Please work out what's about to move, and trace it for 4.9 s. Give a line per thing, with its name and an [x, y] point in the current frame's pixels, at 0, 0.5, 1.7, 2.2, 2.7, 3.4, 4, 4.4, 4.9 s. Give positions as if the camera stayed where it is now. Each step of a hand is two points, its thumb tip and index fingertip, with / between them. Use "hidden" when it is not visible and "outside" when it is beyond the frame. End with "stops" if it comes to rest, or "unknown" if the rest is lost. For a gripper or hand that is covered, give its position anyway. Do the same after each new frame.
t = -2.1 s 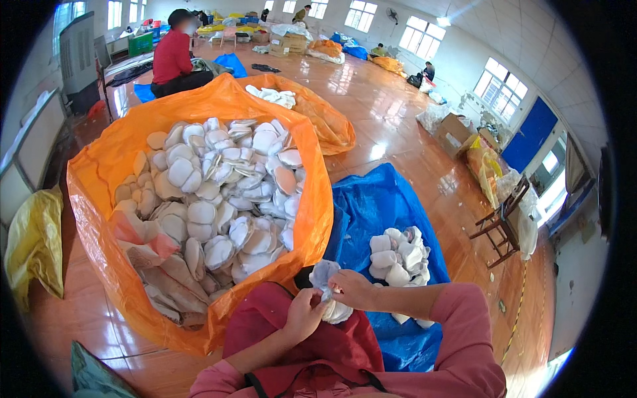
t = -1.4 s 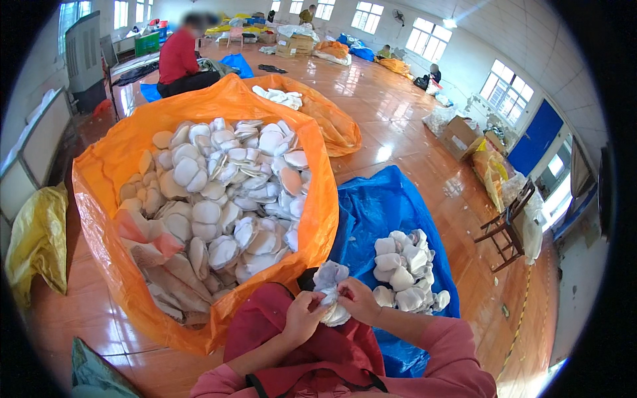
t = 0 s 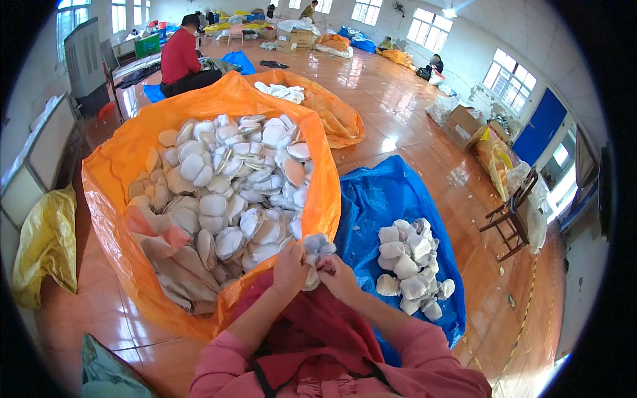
white fabric pad bundle: [316, 259] [298, 297] [299, 304] [291, 302] [290, 308] [296, 321] [299, 294] [310, 285] [315, 302]
left hand: [306, 261]/[303, 256] [289, 310]/[293, 305] [294, 300]/[300, 292] [278, 296]/[275, 290] [276, 301]/[272, 298] [291, 319]/[293, 315] [286, 292]/[281, 291] [301, 282]/[308, 278] [313, 303]/[311, 292]
right hand: [317, 273]/[321, 264] [292, 312]/[288, 284] [302, 310]/[293, 293] [316, 291]/[305, 279] [297, 308]/[297, 287] [294, 304]/[291, 301] [310, 291]/[306, 277] [328, 287]/[324, 270] [323, 292]/[323, 275]

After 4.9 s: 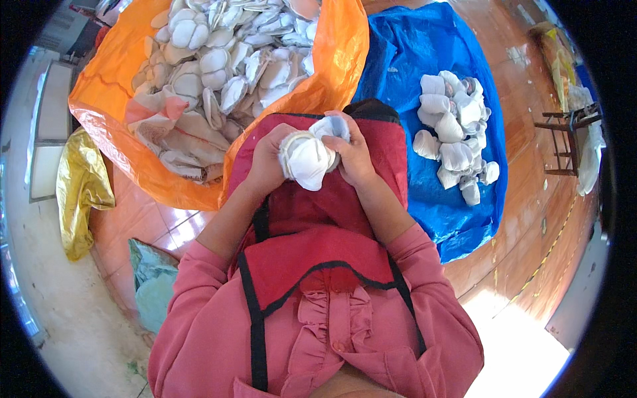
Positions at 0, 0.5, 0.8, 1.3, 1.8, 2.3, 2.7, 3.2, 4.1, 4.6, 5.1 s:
white fabric pad bundle: [313, 153] [320, 176] [320, 179] [323, 174] [328, 177] [326, 168] [326, 175] [324, 169] [287, 131] [287, 128] [286, 141]
left hand: [309, 155]/[307, 140] [314, 178]/[306, 170] [316, 182]/[303, 176] [318, 194]/[312, 174] [324, 195]/[314, 182] [316, 187]/[313, 168] [318, 194]/[317, 178] [315, 182]/[311, 170] [288, 153]/[283, 143] [288, 152]/[287, 138] [285, 158]/[284, 145]
right hand: [324, 140]/[327, 116] [326, 158]/[326, 139] [321, 150]/[318, 137] [326, 145]/[323, 133] [321, 139]/[318, 133] [324, 135]/[323, 128] [324, 141]/[323, 134] [320, 132]/[315, 132] [308, 157]/[306, 147] [300, 160]/[297, 144] [295, 166]/[298, 154]

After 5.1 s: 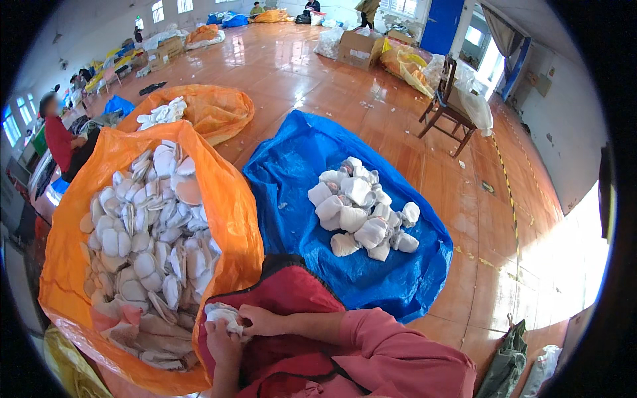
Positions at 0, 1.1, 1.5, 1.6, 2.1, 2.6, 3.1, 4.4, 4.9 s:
white fabric pad bundle: [226, 318] [233, 323] [235, 322] [235, 321] [237, 326] [237, 329] [244, 332] [231, 324] [235, 325]
left hand: [233, 331]/[226, 323] [258, 325]/[249, 319] [250, 326]/[243, 321] [250, 326]/[242, 322] [256, 332]/[247, 330] [253, 327]/[249, 328] [252, 331]/[246, 329] [227, 327]/[221, 327] [233, 329]/[227, 320]
right hand: [244, 333]/[241, 324] [256, 317]/[259, 315] [252, 319]/[254, 312] [251, 320]/[253, 314] [255, 325]/[257, 320] [256, 325]/[256, 320] [254, 324]/[253, 320] [246, 318]/[240, 315] [247, 320]/[240, 316]

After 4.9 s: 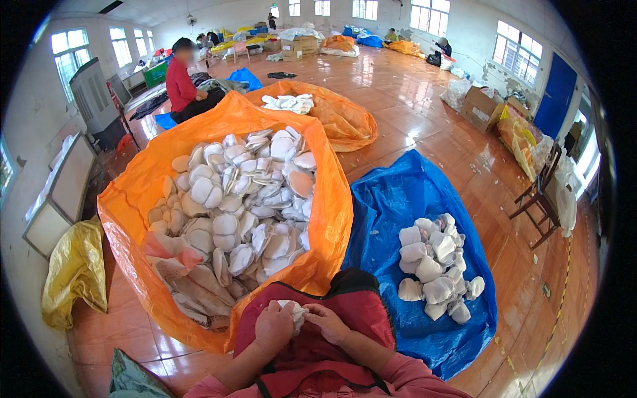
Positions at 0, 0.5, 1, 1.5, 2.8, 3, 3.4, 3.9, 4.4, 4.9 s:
left hand: [291, 316]/[291, 305] [292, 315]/[291, 307] [299, 316]/[292, 311] [275, 315]/[274, 312] [295, 330]/[289, 322] [297, 331]/[291, 323] [295, 328]/[290, 321] [290, 313]/[283, 315] [287, 318]/[280, 319] [286, 319]/[281, 319]
right hand: [305, 314]/[299, 308] [307, 313]/[301, 306] [307, 314]/[302, 306] [295, 316]/[293, 306] [298, 328]/[300, 317] [300, 329]/[303, 319] [303, 324]/[307, 315] [306, 310]/[301, 308] [298, 321]/[297, 313] [297, 320]/[296, 311]

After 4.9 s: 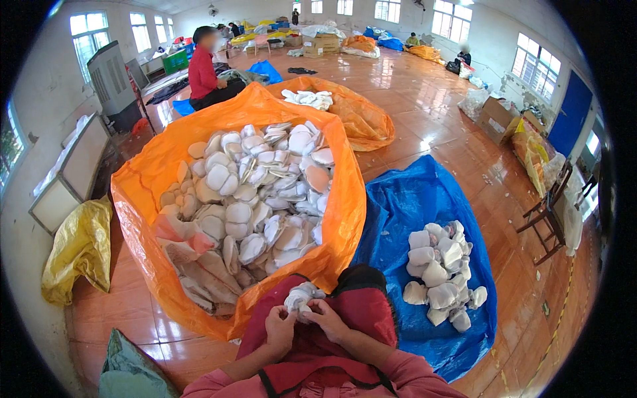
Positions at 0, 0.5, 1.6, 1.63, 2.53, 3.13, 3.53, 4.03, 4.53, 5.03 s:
left hand: [294, 312]/[289, 311] [296, 314]/[295, 314] [298, 318]/[292, 318] [298, 319]/[291, 318] [307, 320]/[304, 314] [302, 311]/[302, 315] [302, 311]/[300, 313] [288, 303]/[288, 301] [290, 306]/[289, 305] [309, 315]/[298, 310]

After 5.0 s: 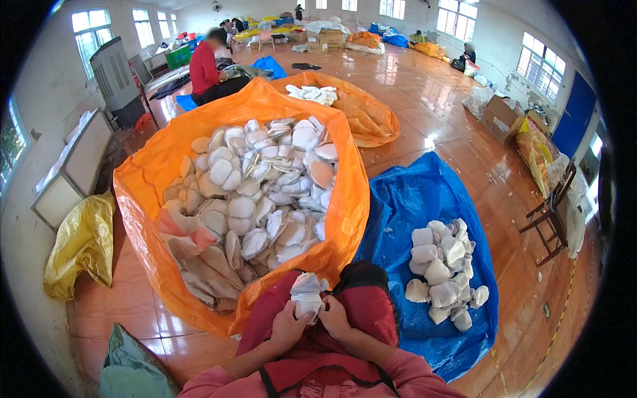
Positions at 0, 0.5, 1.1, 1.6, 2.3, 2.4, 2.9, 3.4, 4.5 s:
white fabric pad bundle: [308, 297] [304, 297] [310, 299] [311, 302] [296, 329] [296, 330] [298, 327] [295, 332] [295, 331]
left hand: [311, 312]/[300, 306] [307, 303]/[296, 294] [316, 313]/[304, 292] [309, 316]/[297, 288] [303, 332]/[298, 317] [303, 332]/[302, 318] [302, 320]/[305, 312] [300, 332]/[302, 324] [296, 319]/[297, 317]
right hand: [315, 310]/[319, 306] [313, 310]/[319, 296] [322, 300]/[317, 289] [323, 297]/[316, 291] [306, 318]/[301, 305] [305, 318]/[302, 305] [310, 313]/[310, 306] [306, 322]/[299, 313] [305, 322]/[295, 319]

